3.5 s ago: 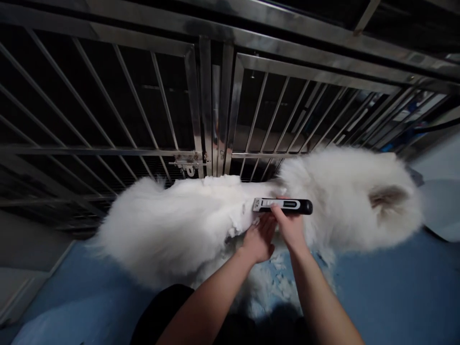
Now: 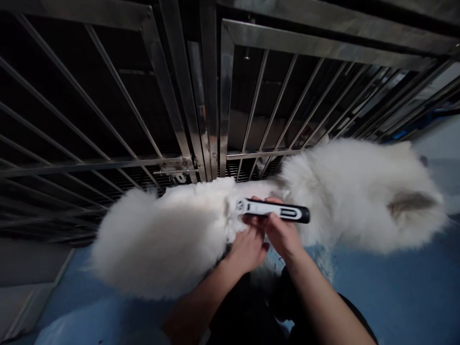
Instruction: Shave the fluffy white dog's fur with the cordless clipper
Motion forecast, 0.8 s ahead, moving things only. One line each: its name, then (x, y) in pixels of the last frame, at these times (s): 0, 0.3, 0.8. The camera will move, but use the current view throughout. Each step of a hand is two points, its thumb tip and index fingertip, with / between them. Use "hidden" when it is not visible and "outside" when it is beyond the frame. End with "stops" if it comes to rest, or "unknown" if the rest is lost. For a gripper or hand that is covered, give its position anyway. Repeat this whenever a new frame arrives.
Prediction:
black and white cordless clipper: (273, 210) (296, 209) (307, 207)
left hand: (264, 241)/(265, 220) (170, 213)/(169, 203) (245, 207)/(246, 203)
right hand: (268, 213)/(265, 201) (292, 205)/(292, 200) (298, 202)/(299, 197)

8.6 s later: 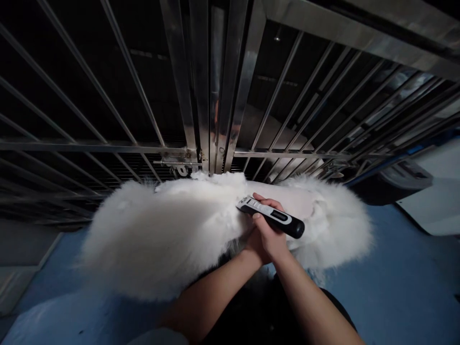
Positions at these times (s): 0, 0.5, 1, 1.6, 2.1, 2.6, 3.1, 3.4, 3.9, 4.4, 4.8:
black and white cordless clipper: hidden (278, 215) (275, 203) (283, 205) (276, 204) (276, 200) (288, 203) (277, 204) (271, 220) (253, 208) (252, 201)

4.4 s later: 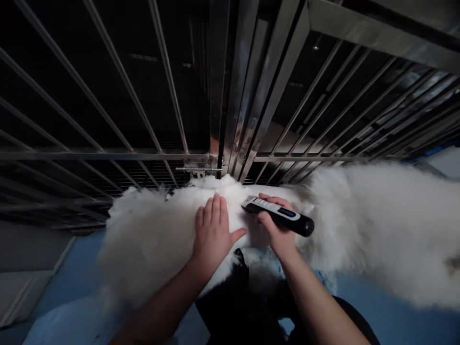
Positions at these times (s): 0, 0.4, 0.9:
black and white cordless clipper: (278, 215) (277, 207) (284, 205)
right hand: (263, 215)/(273, 205) (263, 206)/(272, 201) (271, 203)/(277, 197)

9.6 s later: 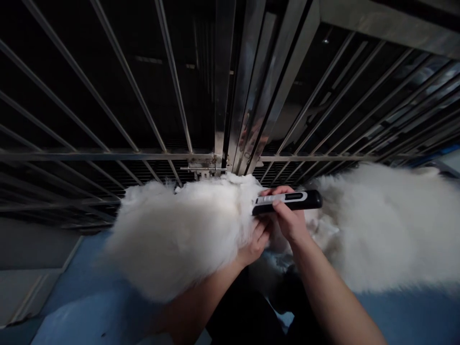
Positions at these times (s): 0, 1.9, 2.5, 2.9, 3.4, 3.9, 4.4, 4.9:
black and white cordless clipper: (287, 201) (288, 209) (297, 191) (330, 207) (302, 267) (289, 244) (349, 207) (306, 196)
right hand: (268, 201)/(271, 194) (269, 208)/(278, 202) (287, 185)/(291, 183) (315, 204)/(323, 200) (287, 272)/(293, 254) (292, 259)/(290, 237) (351, 205)/(339, 197) (293, 201)/(293, 190)

